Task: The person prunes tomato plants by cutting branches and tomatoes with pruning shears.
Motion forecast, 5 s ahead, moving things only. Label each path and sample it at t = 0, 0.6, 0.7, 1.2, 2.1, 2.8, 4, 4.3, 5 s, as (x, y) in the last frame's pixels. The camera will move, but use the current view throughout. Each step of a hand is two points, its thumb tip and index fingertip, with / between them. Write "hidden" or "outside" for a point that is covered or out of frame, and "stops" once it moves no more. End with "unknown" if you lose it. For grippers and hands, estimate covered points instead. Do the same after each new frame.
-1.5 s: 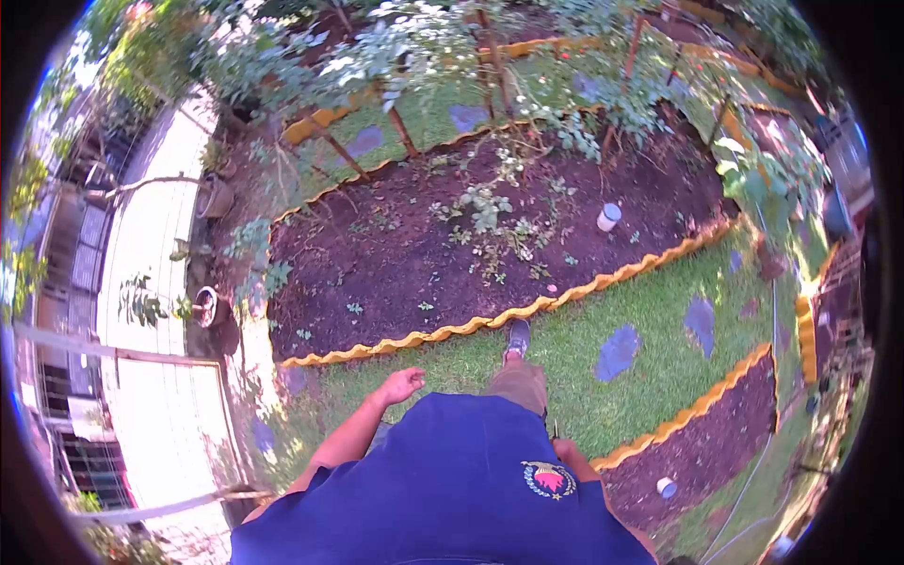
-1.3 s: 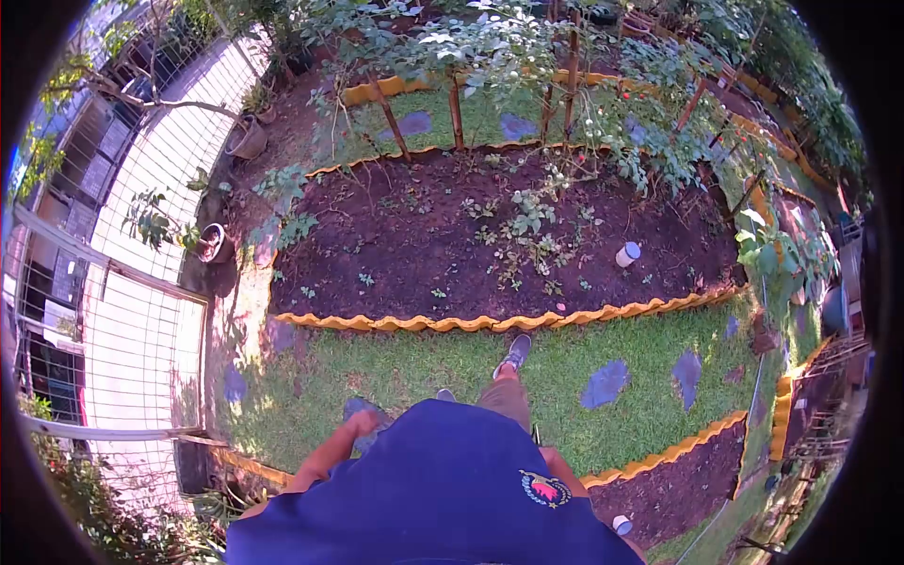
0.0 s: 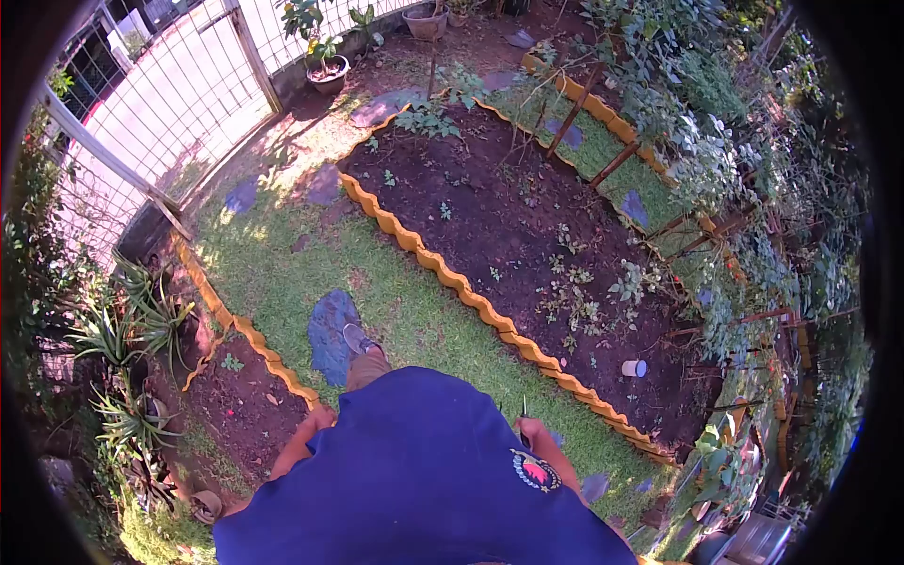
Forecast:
black pruning shears: (523, 421) (437, 323) (442, 327) (392, 168) (293, 195) hidden (347, 81) (335, 83) (306, 141)
left hand: (338, 416)/(338, 415) (266, 320)/(267, 322) (271, 303)/(272, 306) (266, 188)/(263, 201) (227, 148)/(226, 150) (317, 42)/(318, 60) (371, 35)/(370, 38) (359, 42)/(365, 45) (325, 71)/(328, 72)
right hand: (512, 422)/(514, 426) (429, 332)/(437, 337) (434, 344)/(442, 348) (384, 171)/(395, 174) (282, 190)/(289, 203) (326, 93)/(339, 94) (345, 73)/(343, 85) (334, 75)/(332, 86) (303, 133)/(308, 144)

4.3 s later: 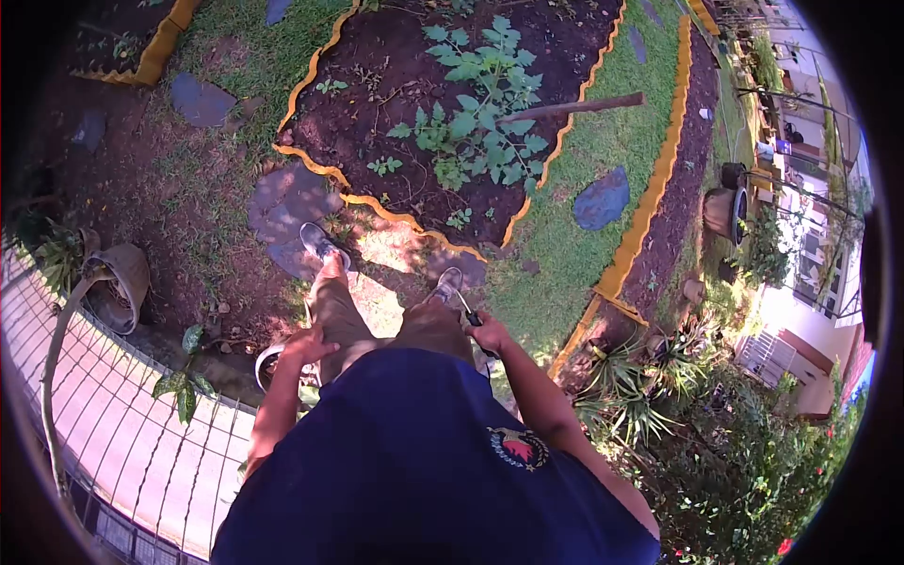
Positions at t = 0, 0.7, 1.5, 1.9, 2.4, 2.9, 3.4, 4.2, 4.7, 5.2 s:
black pruning shears: (473, 319) (523, 306) (515, 189) (481, 164) (473, 160) (484, 159) (476, 153) (489, 152) (494, 195) (479, 176)
small tomato leaf sprig: hidden hidden hidden (452, 157) (458, 159) (479, 173) (478, 169) (477, 162) (496, 142) hidden
left hand: (339, 349)/(318, 336) (442, 356)/(436, 352) (462, 195)/(447, 191) (462, 179)/(453, 175) (455, 178)/(454, 177) (469, 190)/(465, 190) (467, 178)/(467, 177) (468, 172)/(459, 170) (477, 268)/(466, 257) (442, 211)/(431, 208)
right hand: (466, 331)/(473, 322) (522, 315)/(519, 303) (522, 202)/(516, 187) (491, 176)/(484, 173) (482, 170)/(474, 168) (491, 170)/(486, 166) (486, 167)/(479, 162) (496, 165)/(489, 152) (495, 208)/(490, 196) (481, 188)/(477, 169)

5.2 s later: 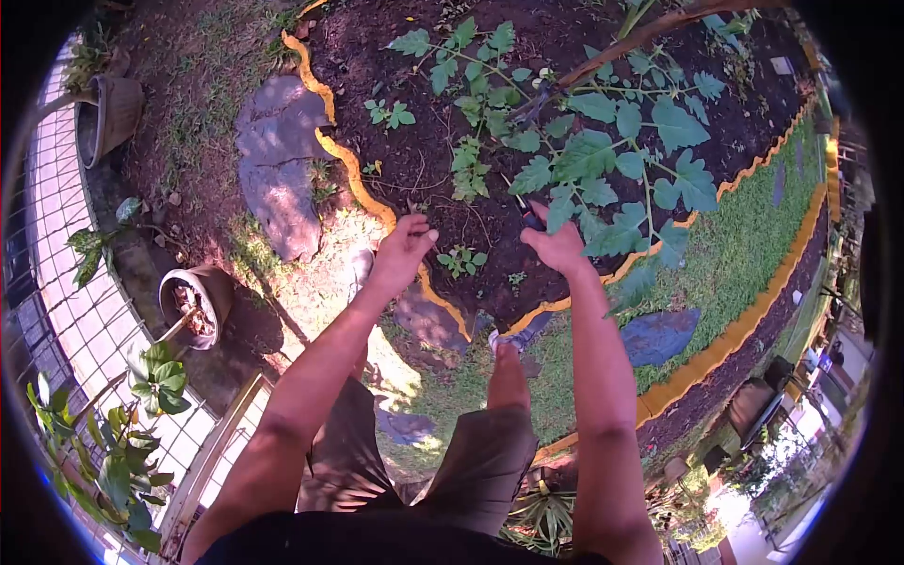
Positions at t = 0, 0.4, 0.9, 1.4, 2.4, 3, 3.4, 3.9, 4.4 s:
black pruning shears: (531, 215) (503, 167) (502, 165) (528, 256) (506, 252) (393, 359) (381, 367) (450, 401) (468, 406)
small tomato leaf sprig: (469, 181) (464, 169) (463, 171) (512, 227) stops
left hand: (434, 233)/(423, 219) (470, 181)/(450, 174) (466, 186)/(453, 175) (458, 219)/(440, 194) (395, 224)/(394, 206) (311, 376)/(310, 343) (267, 376)/(272, 342) unknown
right hand: (523, 235)/(534, 202) (522, 205)/(530, 171) (528, 205)/(534, 171) (522, 280)/(529, 263) (494, 272)/(518, 247) (378, 380)/(405, 358) (368, 386)/(398, 354) (433, 410)/(442, 400) (452, 414)/(458, 405)

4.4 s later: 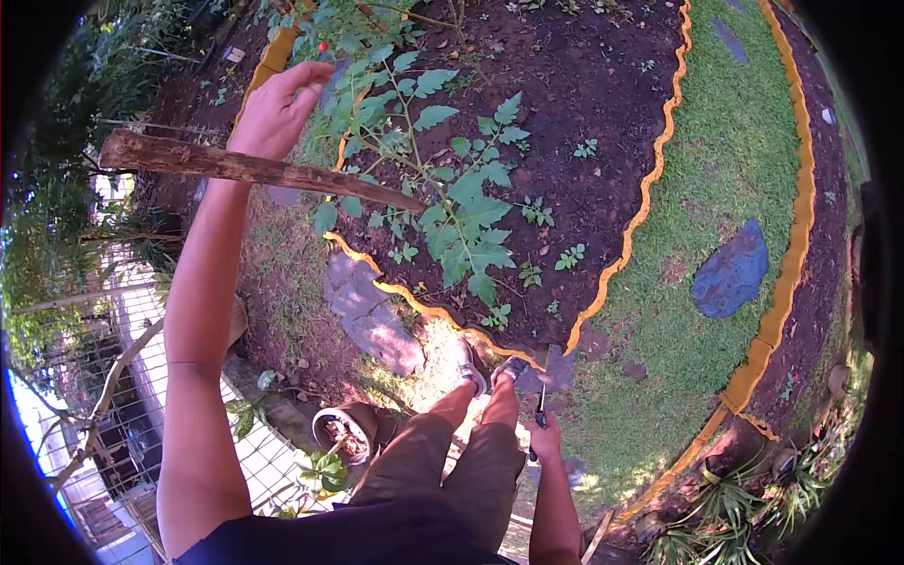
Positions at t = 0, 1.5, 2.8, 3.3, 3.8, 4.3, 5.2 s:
black pruning shears: (541, 414) (540, 412) (543, 409) (544, 407) (545, 406) (558, 423) (406, 424)
left hand: (317, 85)/(324, 69) (348, 141)/(341, 121) (350, 154)/(348, 131) (352, 150)/(352, 128) (186, 131)/(187, 133) (411, 278)/(382, 261) (292, 423)/(303, 409)
right hand: (528, 424)/(535, 417) (531, 422)/(537, 417) (533, 420)/(539, 418) (535, 416)/(540, 413) (536, 416)/(541, 414) (546, 430)/(554, 425) (392, 440)/(416, 430)

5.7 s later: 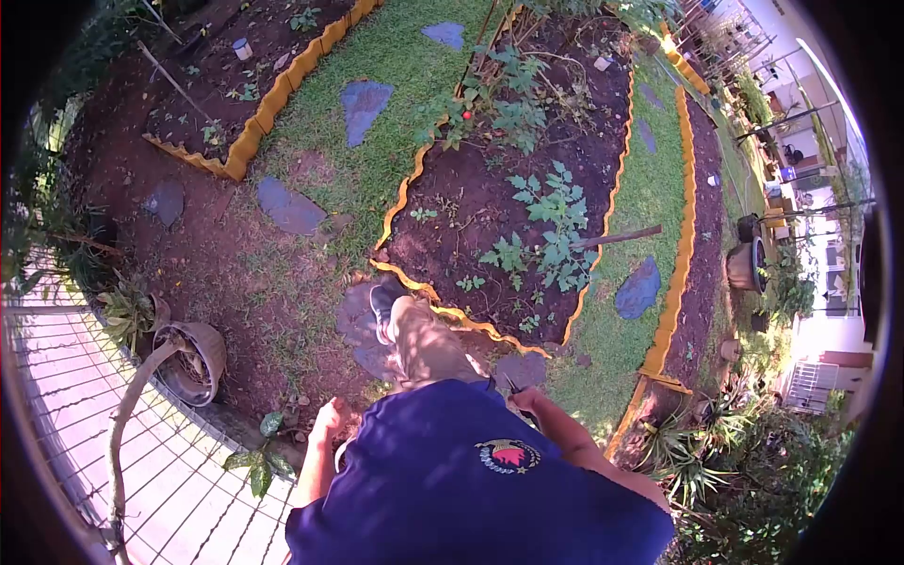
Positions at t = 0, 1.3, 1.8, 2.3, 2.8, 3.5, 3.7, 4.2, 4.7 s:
black pruning shears: (514, 390) (315, 179) (324, 189) (295, 190) (416, 188) (457, 150) (465, 147) (471, 128) (473, 127)
left hand: (349, 412)/(345, 403) (237, 139)/(245, 136) (269, 114)/(271, 114) (264, 110)/(265, 118) (370, 123)/(369, 120) (456, 105)/(462, 94) (465, 102)/(469, 99) (458, 98)/(462, 97) (458, 103)/(462, 102)
right hand: (507, 402)/(513, 404) (293, 183)/(316, 188) (304, 191)/(323, 194) (280, 186)/(287, 190) (406, 185)/(417, 186) (448, 147)/(463, 149) (456, 145)/(466, 146) (465, 130)/(467, 130) (467, 130)/(469, 131)

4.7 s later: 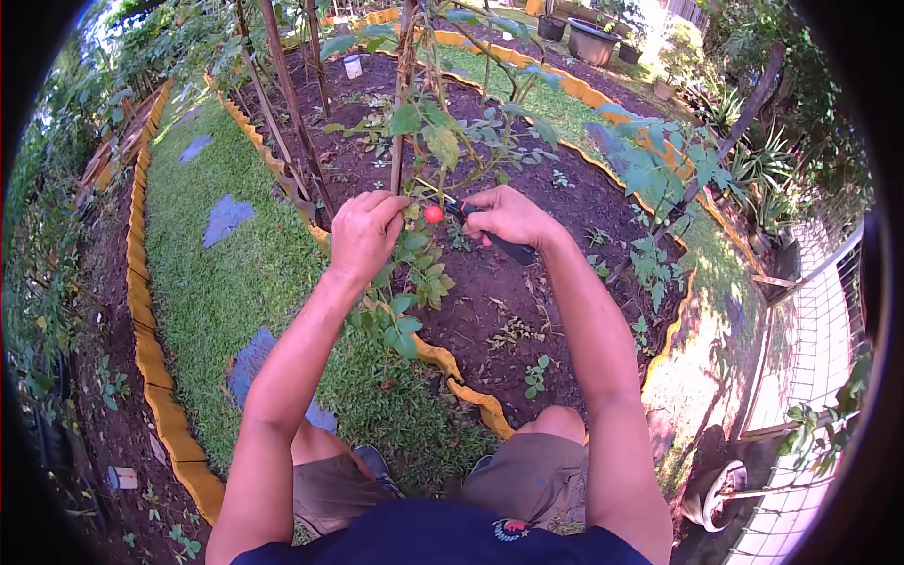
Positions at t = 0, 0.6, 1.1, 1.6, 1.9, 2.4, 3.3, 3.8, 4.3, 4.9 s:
black pruning shears: (466, 213) (547, 246) (582, 318) (552, 323) (535, 323) (423, 405) (365, 299) (360, 316) (382, 353) (384, 412)
yellowish green tomato leaf: (414, 206) (392, 251) hidden hidden hidden hidden hidden hidden hidden hidden
thin dry tomato branch: hidden hidden hidden hidden (383, 152) (337, 178) (321, 187) (313, 187) (332, 180) hidden
left hand: (398, 214)/(404, 202) (362, 279)/(355, 262) (369, 177)/(374, 169) (396, 178)/(403, 175) (361, 173)/(362, 168) (318, 207)/(322, 199) (301, 222)/(304, 215) (297, 224)/(299, 216) (310, 224)/(312, 219) (311, 220)/(310, 210)
right hand: (470, 227)/(465, 227) (551, 262)/(541, 252) (578, 328)/(574, 322) (552, 337)/(548, 329) (534, 340)/(530, 327) (426, 422)/(419, 404) (364, 297)/(367, 298) (353, 317)/(361, 317) (377, 351)/(382, 356) (373, 417)/(374, 417)

